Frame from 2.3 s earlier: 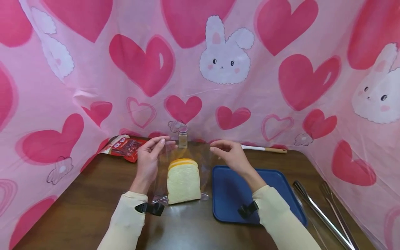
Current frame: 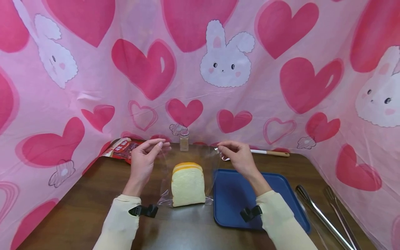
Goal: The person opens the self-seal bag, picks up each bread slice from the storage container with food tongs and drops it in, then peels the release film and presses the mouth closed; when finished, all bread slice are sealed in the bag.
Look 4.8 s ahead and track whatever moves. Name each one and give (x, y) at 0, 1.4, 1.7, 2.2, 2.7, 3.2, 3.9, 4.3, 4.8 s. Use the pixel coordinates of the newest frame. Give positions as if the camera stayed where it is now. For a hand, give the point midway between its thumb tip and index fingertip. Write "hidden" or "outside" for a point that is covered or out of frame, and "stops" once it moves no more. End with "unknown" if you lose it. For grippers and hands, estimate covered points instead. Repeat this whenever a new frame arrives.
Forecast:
left hand: (162, 142) (161, 143) (160, 143) (159, 145) (158, 148) (160, 150) (162, 146) (164, 146) (165, 148)
right hand: (218, 147) (221, 148) (222, 149) (222, 149) (222, 149) (221, 149) (225, 145) (191, 142) (170, 158)

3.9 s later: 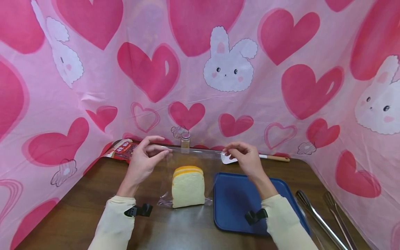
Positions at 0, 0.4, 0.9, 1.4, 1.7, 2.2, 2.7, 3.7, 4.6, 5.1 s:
left hand: (165, 147) (167, 148) (168, 150) (170, 151) (170, 151) (168, 152) (167, 151) (163, 150) (159, 179) (159, 179)
right hand: (227, 148) (193, 145) (173, 160) (176, 160) (182, 159) (192, 161) (205, 162) (219, 162) (216, 163) (209, 188)

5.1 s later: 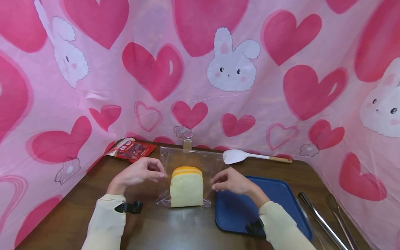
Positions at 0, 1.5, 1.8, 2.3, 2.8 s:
clear self-seal bag with bread slices: (187, 182) (185, 192) stops
right hand: (212, 186) (212, 195) stops

